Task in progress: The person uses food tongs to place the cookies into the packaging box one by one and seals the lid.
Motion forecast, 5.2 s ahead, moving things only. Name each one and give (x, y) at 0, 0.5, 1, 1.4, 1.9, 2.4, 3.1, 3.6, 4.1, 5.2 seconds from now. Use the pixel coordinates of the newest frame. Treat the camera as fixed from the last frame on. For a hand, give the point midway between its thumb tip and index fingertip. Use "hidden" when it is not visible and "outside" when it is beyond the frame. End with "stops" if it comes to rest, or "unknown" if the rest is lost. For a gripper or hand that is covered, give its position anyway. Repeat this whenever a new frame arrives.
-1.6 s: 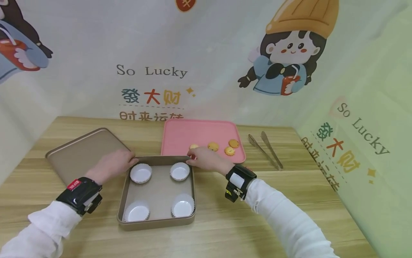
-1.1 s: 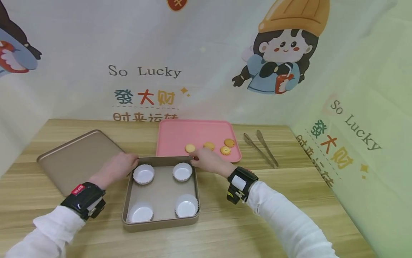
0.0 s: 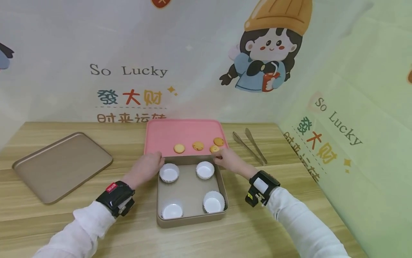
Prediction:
metal food tongs: (251, 146) (251, 146) (251, 146) (249, 145) (229, 137) (216, 144) (213, 145) (212, 145) (212, 145) (186, 166)
golden chocolate chip cookie: (198, 145) (198, 145) (198, 145) (198, 145) (198, 145) (198, 145) (198, 145) (198, 145) (198, 145) (171, 169)
right hand: (209, 159) (209, 153) (244, 145) (244, 152) (228, 142) (213, 148) (212, 150) (212, 151) (210, 151) (192, 168)

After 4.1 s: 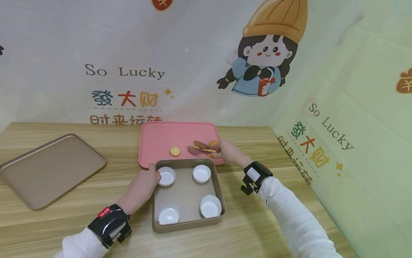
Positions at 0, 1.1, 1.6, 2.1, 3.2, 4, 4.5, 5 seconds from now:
metal food tongs: (212, 149) (188, 171) (187, 172) (201, 146) (194, 149) (221, 167) (221, 169) (224, 160)
golden chocolate chip cookie: (195, 148) (167, 172) (166, 177) stops
pale round cookie: (175, 151) (175, 151) (175, 151) (175, 151) (175, 149) (201, 168) (201, 172) (200, 177)
right hand: (206, 153) (189, 171) (188, 172) (199, 151) (191, 152) (221, 167) (220, 169) (220, 161)

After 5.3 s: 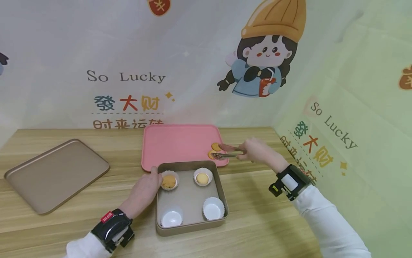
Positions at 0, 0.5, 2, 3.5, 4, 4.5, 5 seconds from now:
metal food tongs: (236, 152) (233, 154) (208, 172) (232, 149) stops
golden swirl cookie: (212, 154) (213, 153) (187, 172) (172, 221) stops
right hand: (230, 156) (223, 155) (211, 173) (226, 152) (225, 151) stops

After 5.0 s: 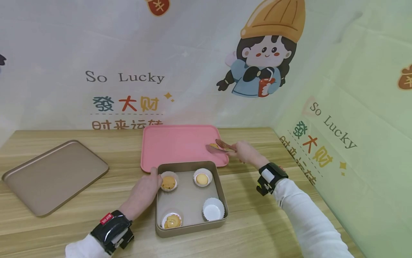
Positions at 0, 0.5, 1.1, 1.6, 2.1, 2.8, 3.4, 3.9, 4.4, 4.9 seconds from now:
metal food tongs: (229, 148) (231, 149) (232, 150) (231, 148) (231, 164) (235, 201) (234, 200) (252, 150) (245, 152) (244, 155)
golden chocolate chip cookie: (215, 145) (215, 145) (216, 146) (215, 143) (208, 160) (212, 207) (210, 210) stops
right hand: (222, 152) (223, 152) (222, 151) (223, 150) (230, 168) (236, 198) (233, 196) (243, 154) (237, 153) (235, 159)

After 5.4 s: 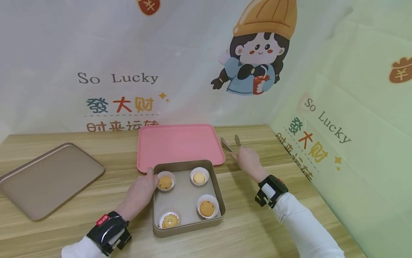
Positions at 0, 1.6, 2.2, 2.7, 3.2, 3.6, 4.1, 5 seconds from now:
square metal tin lid: (51, 180) hidden hidden (136, 146) (173, 146) (179, 151) (185, 150) (185, 144)
right hand: (227, 156) (209, 177) (209, 177) (210, 177) (211, 174) (205, 146) (206, 145) (205, 130)

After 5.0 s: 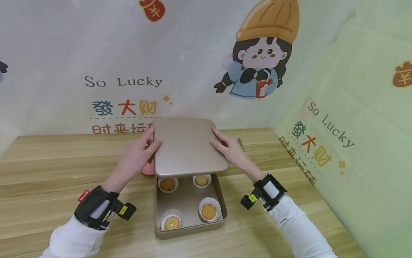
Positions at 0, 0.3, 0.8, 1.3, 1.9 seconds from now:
square metal tin lid: (189, 146) (188, 149) (190, 174) (190, 190) (189, 195)
left hand: (156, 131) (158, 133) (157, 156) (158, 171) (158, 176)
right hand: (207, 133) (206, 136) (206, 157) (206, 171) (206, 175)

